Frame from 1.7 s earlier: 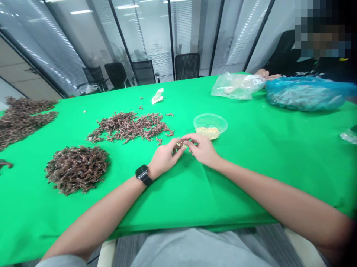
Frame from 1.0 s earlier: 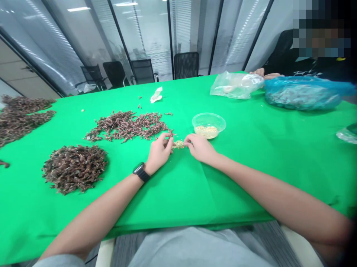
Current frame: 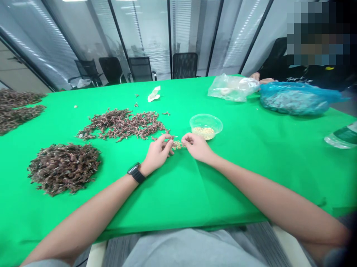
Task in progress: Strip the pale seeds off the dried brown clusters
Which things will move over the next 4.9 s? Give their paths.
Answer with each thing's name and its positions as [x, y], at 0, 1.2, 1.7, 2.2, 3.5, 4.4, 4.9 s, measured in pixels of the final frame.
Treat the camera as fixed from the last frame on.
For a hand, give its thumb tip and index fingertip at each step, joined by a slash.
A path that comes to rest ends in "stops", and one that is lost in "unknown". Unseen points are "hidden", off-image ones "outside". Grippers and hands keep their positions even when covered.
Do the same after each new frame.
left hand: [174, 142]/[173, 140] [173, 139]/[172, 140] [173, 138]/[172, 140] [173, 139]/[173, 140] [182, 147]/[184, 146] [180, 149]/[180, 150] [180, 150]/[181, 150]

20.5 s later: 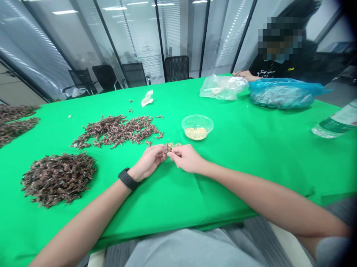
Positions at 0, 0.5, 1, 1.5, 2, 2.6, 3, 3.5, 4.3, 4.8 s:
right hand: [168, 154]/[175, 163] [168, 155]/[173, 164] [168, 155]/[173, 164] [167, 151]/[174, 159] [167, 152]/[173, 162] [170, 149]/[175, 155] [168, 153]/[174, 161] stops

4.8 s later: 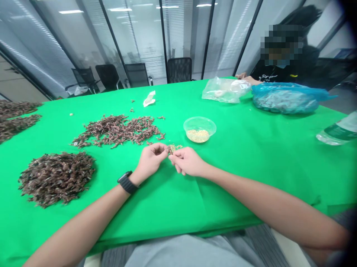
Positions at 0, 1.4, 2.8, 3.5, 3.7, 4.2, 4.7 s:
right hand: [169, 158]/[174, 166] [171, 153]/[174, 157] [175, 153]/[177, 158] [171, 156]/[176, 161] [174, 154]/[178, 159] [176, 154]/[176, 159] [175, 153]/[179, 159]

